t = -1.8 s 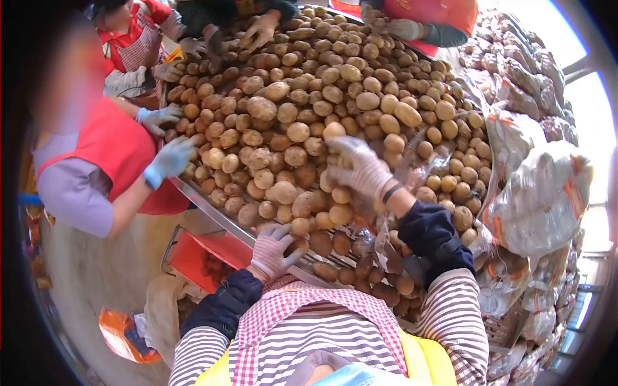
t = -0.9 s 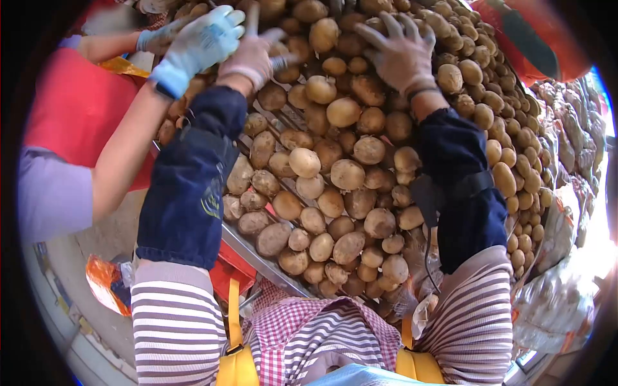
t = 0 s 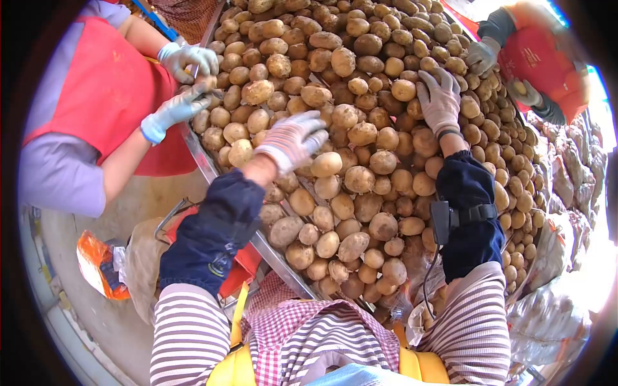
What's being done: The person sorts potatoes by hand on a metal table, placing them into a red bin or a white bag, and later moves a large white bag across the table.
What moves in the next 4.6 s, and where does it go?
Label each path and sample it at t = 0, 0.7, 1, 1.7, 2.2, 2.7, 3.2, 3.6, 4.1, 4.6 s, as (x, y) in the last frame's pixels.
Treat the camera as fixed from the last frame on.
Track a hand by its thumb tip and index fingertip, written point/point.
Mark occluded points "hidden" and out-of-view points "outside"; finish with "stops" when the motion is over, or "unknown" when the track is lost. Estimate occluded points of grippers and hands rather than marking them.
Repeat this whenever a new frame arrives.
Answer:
small yellow potato: hidden hidden (348, 56) (292, 163) hidden hidden hidden hidden hidden hidden
left hand: (321, 139)/(319, 118) (270, 198)/(258, 171) (270, 196)/(259, 171) (271, 197)/(259, 173) (228, 290)/(220, 277) (198, 248)/(189, 234) (350, 277)/(370, 241) (338, 172)/(357, 141) (280, 170)/(277, 138) (274, 201)/(270, 177)
right hand: (415, 84)/(418, 71) (322, 102)/(310, 92) (326, 81)/(321, 68) (281, 170)/(283, 156) (249, 169)/(255, 142) (278, 273)/(265, 249) (367, 273)/(365, 246) (359, 185)/(351, 160) (390, 134)/(396, 104) (356, 133)/(341, 118)

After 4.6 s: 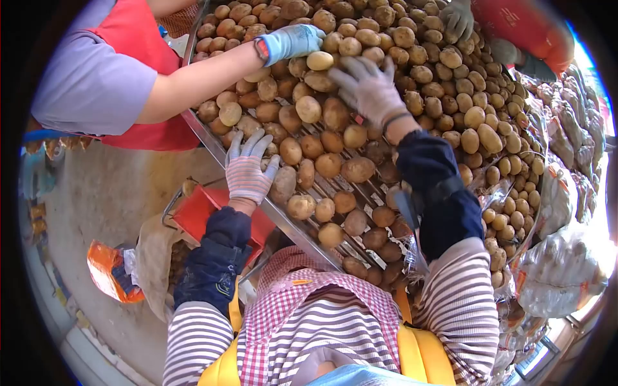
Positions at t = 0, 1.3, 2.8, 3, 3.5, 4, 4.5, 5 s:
left hand: (273, 161)/(268, 138) (272, 158)/(267, 136) (272, 158)/(268, 137) (271, 157)/(267, 137) (271, 157)/(268, 137) (271, 158)/(268, 138) (271, 157)/(266, 137) (300, 183)/(340, 199)
right hand: (344, 89)/(328, 76) (342, 192)/(336, 174) (410, 97)/(418, 72) (367, 133)/(367, 108) (308, 110)/(315, 95) (387, 112)/(398, 106) (383, 144)/(389, 134) (443, 154)/(453, 134)

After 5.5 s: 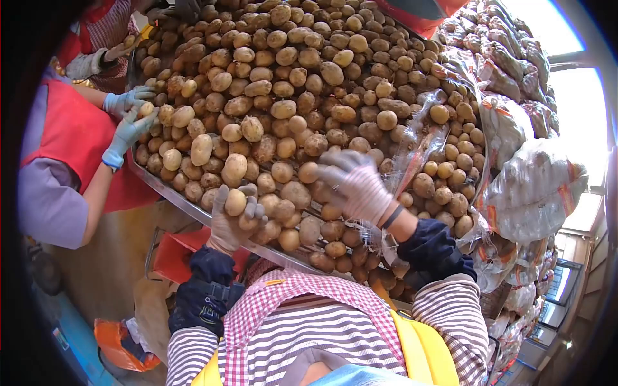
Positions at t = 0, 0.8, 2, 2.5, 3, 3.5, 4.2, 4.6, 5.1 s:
handful of small pale potatoes: (240, 209) (241, 215) (238, 251) (279, 206) (252, 238) (199, 279) hidden hidden hidden
small brown potatoes: hidden hidden hidden (352, 144) (271, 209) (196, 275) hidden hidden hidden
round tan potato: hidden hidden hidden hidden hidden hidden (254, 203) (249, 205) (250, 270)
left hand: (218, 184)/(251, 188) (219, 189)/(253, 189) (210, 229)/(248, 233) (253, 173)/(292, 187) (222, 218)/(262, 215) (179, 277)/(191, 270) (251, 225)/(241, 202) (247, 207)/(247, 192) (233, 252)/(261, 255)
right hand: (329, 193)/(315, 172) (373, 159)/(374, 141) (346, 172)/(344, 154) (342, 147)/(352, 129) (291, 133)/(285, 125) (203, 290)/(190, 263) (281, 209)/(269, 202) (307, 171)/(295, 171) (269, 259)/(256, 246)

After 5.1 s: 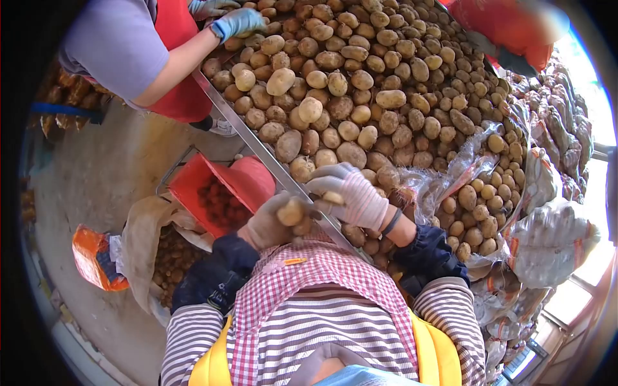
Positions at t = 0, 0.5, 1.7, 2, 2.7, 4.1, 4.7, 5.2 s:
left hand: (279, 188)/(306, 202) (235, 188)/(221, 178) (273, 108)/(263, 84) (273, 107)/(264, 86) unknown
right hand: (318, 206)/(312, 188) (383, 157)/(381, 136) (303, 74)/(281, 65) (302, 18)/outside (360, 96)/(354, 73) (329, 77)/(333, 71) (354, 46)/(355, 31) (328, 87)/(323, 86)

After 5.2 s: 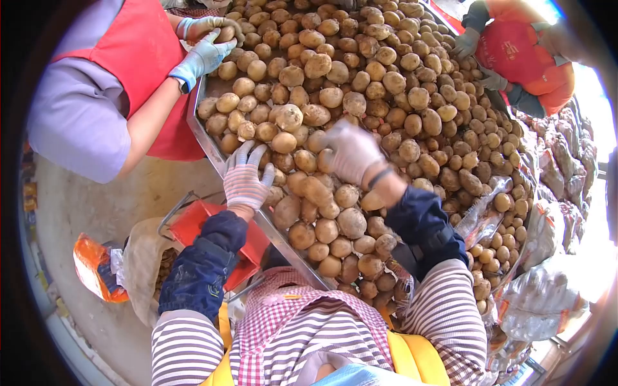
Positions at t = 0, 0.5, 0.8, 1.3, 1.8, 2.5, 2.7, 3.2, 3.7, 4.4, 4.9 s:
handful of blemished potatoes: hidden hidden hidden hidden hidden hidden hidden hidden (334, 167) (286, 219) (237, 267)
right hand: (331, 151)/(326, 147) (375, 115)/(370, 111) (386, 142)/(370, 130) (369, 175)/(364, 165) (413, 178)/(410, 162) (412, 169)/(406, 157) (412, 170)/(406, 158) (413, 170)/(407, 159) (406, 173)/(400, 160) (374, 161)/(371, 151) (374, 156)/(371, 147)

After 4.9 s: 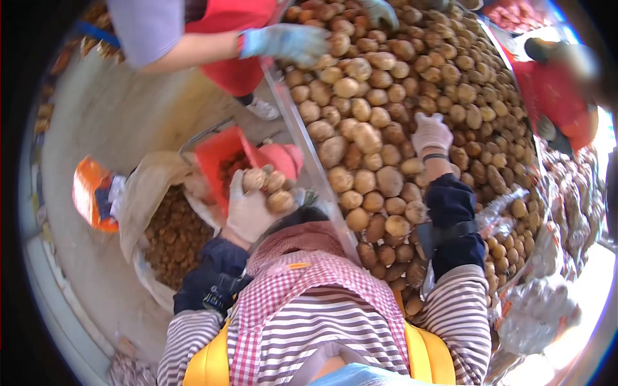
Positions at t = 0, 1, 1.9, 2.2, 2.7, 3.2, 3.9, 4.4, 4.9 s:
handful of blemished potatoes: (269, 188) (206, 188) (217, 187) (159, 216) hidden hidden hidden hidden hidden
left hand: (237, 170)/(270, 168) (189, 187)/(203, 181) (204, 186)/(210, 176) (151, 223)/(162, 220) (347, 182)/(365, 136) (366, 68)/(383, 40) (331, 131)/(328, 94) (332, 123)/(329, 94) (365, 253)/(386, 217)
right hand: (421, 128)/(419, 121) (280, 184)/(277, 162) (350, 203)/(350, 189) (364, 197)/(364, 179) (369, 187)/(367, 155) (383, 84)/(380, 68) (427, 176)/(414, 156) (401, 36)/(403, 15) (384, 265)/(391, 236)

